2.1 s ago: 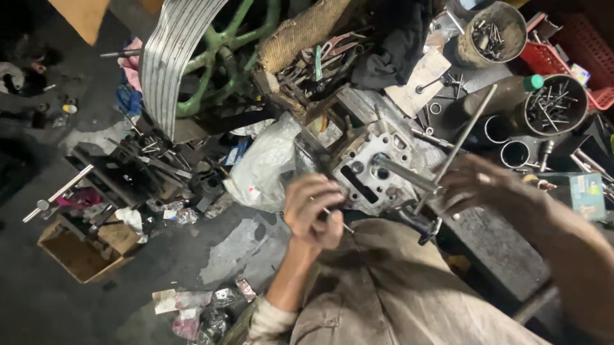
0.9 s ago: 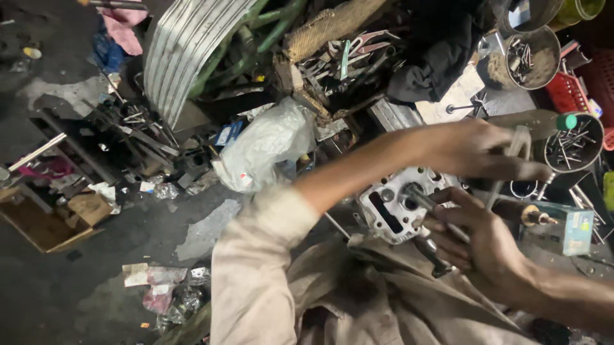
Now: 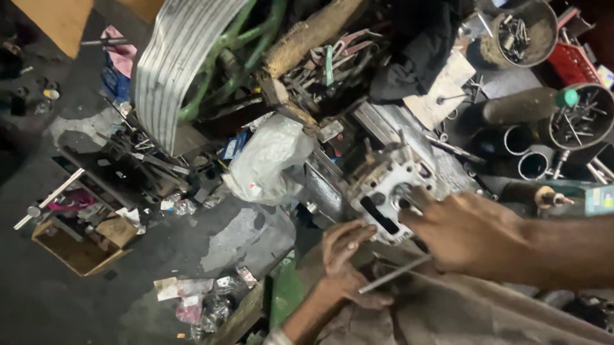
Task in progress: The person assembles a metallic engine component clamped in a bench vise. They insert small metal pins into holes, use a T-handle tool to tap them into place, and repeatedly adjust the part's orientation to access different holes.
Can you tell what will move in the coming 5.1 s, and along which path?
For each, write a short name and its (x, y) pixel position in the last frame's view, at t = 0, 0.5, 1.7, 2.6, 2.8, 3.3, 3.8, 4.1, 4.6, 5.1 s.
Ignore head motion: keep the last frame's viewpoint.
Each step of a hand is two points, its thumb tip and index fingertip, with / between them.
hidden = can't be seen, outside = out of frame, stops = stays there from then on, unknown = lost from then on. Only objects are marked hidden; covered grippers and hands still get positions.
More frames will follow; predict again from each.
steel T-handle tool: (424, 218) (433, 212) (437, 212) (423, 246) (264, 233) (242, 256) (222, 264) (233, 248) (259, 232) (264, 239)
dark cloth rag: (422, 56) (422, 56) (422, 56) (422, 56) (422, 56) (399, 32) (446, 106) (482, 164) (404, 170) (395, 172)
small ring-shaped cutter head: (402, 194) (394, 186) (397, 185) (265, 215) (222, 225) (211, 236) (201, 253) (213, 236) (245, 215) (253, 220)
left hand: (395, 297)/(353, 229) (542, 175)/(562, 177) (533, 188)/(498, 183) (422, 286)/(402, 211) (285, 244)/(274, 218) (261, 267)/(251, 246) (243, 274)/(233, 254) (254, 258)/(245, 240) (276, 246)/(271, 226) (277, 252)/(273, 231)
right hand: (418, 257)/(410, 220) (437, 197)/(415, 180) (434, 192)/(427, 179) (427, 249)/(416, 225) (397, 247)/(388, 224) (424, 33)/(415, 14) (512, 67)/(516, 39) (486, 178)/(485, 146) (438, 197)/(407, 173) (427, 191)/(401, 160)

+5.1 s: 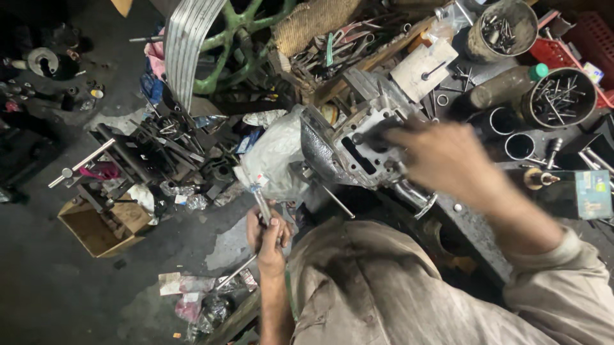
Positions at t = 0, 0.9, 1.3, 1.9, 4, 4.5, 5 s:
steel T-handle tool: (263, 207) (367, 223) (411, 205) (428, 200) (295, 260) (312, 219) (317, 205)
dark cloth rag: (386, 134) (400, 215) (436, 187) (446, 169) outside stops
small ring-shaped cutter head: (254, 188) hidden hidden hidden (333, 259) (355, 223) (343, 228)
left hand: (275, 219)/(273, 202) (343, 251)/(353, 235) (412, 213)/(435, 197) (431, 212)/(444, 155) (245, 236)/(250, 252) (273, 192)/(258, 205) (306, 153)/(289, 175)
right hand: (416, 151)/(392, 125) (405, 250)/(406, 224) (448, 224)/(449, 189) (445, 196)/(449, 176) outside (360, 220)/(332, 201) (345, 228)/(329, 211)

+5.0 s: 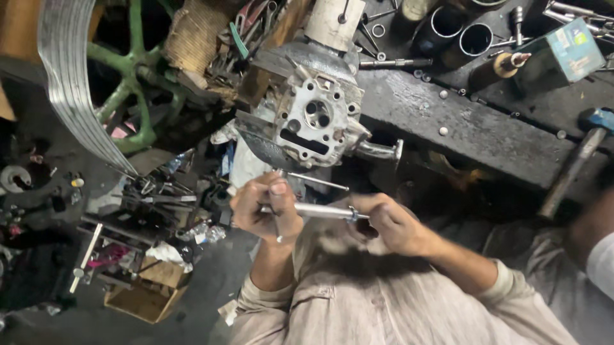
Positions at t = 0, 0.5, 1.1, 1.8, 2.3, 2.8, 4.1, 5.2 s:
steel T-handle tool: (317, 211) (313, 208) (332, 205) (344, 238) (358, 230) (378, 219) (283, 229) (314, 195)
small ring-shaped cutter head: (354, 215) (349, 215) (368, 199) (387, 162) (397, 181) (410, 204) (308, 234) (345, 187)
left hand: (276, 177)/(274, 201) (275, 174)/(270, 200) (283, 184)/(284, 218) (288, 254)/(301, 267) (313, 247)/(321, 252) (324, 236)/(340, 224) (260, 199)/(285, 218) (272, 175)/(302, 197)
right hand: (356, 214)/(334, 206) (348, 226)/(349, 214) (367, 208)/(353, 198) (396, 164)/(378, 163) (402, 191)/(387, 182) (411, 212)/(412, 193) (326, 244)/(317, 241) (352, 201)/(348, 183)

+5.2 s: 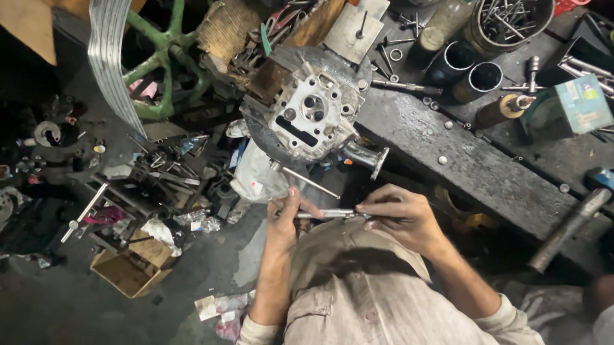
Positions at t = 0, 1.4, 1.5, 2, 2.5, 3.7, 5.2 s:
steel T-handle tool: (328, 214) (341, 212) (344, 211) (333, 214) (333, 211) (394, 205) (366, 149)
small ring-shaped cutter head: (360, 212) (375, 210) (380, 212) (366, 213) (362, 210) (369, 180) (341, 134)
left hand: (291, 189)/(316, 214) (304, 186)/(326, 209) (308, 187)/(327, 209) (291, 187)/(313, 212) (291, 188)/(314, 210) (320, 252)/(314, 200) (273, 129)/(264, 117)
right hand: (365, 226)/(363, 209) (379, 208)/(379, 207) (391, 186)/(380, 217) (387, 192)/(375, 226) (380, 193)/(381, 238) (425, 196)/(383, 200) (380, 157)/(368, 132)

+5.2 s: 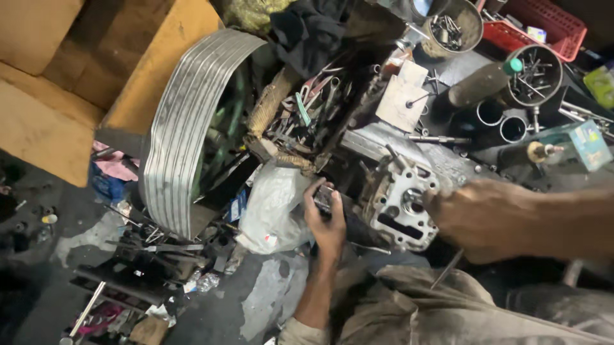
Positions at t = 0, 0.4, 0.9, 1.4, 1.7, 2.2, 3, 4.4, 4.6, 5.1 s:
steel T-handle tool: (446, 216) (445, 212) (448, 205) (460, 217) (470, 218) (439, 206) (466, 227) (476, 224) (447, 214) (429, 205)
small ring-shaped cutter head: (414, 198) (403, 199) (412, 193) (430, 205) (423, 201) (399, 188) (423, 214) (435, 208) (406, 197) (396, 193)
left hand: (334, 191)/(322, 178) (331, 190)/(319, 178) (452, 268)/(439, 253) (449, 282)/(423, 244) (537, 150)/(519, 143) (450, 229)/(429, 223) (520, 163)/(501, 140) (561, 159)/(546, 153) (533, 164)/(497, 156) (400, 284)/(381, 256)
right hand: (466, 226)/(444, 197) (442, 224)/(425, 207) (484, 217)/(440, 183) (502, 237)/(475, 221) (458, 213)/(440, 210) (490, 215)/(474, 165) (470, 218)/(455, 222) (481, 226)/(465, 221) (505, 210)/(477, 195) (448, 219)/(429, 195)

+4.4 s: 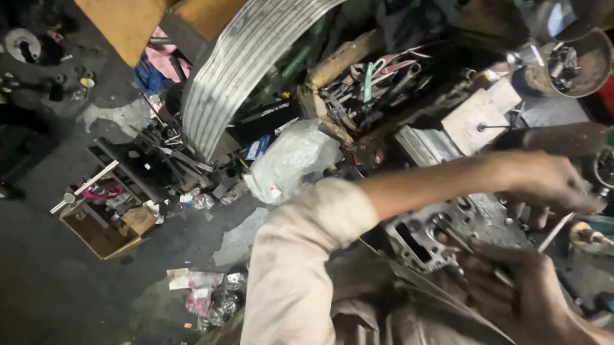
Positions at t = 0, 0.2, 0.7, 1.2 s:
steel T-handle tool: (475, 251) (455, 232) (444, 217) (477, 288)
small ring-shaped cutter head: (440, 222) (421, 202) (417, 195) hidden
left hand: (589, 219)/(572, 208) (570, 213)/(529, 193) (391, 280)/(379, 249) (466, 272)/(471, 236)
right hand: (481, 254)/(465, 245) (515, 247)/(490, 224) (456, 237)/(446, 208) (489, 271)/(486, 250)

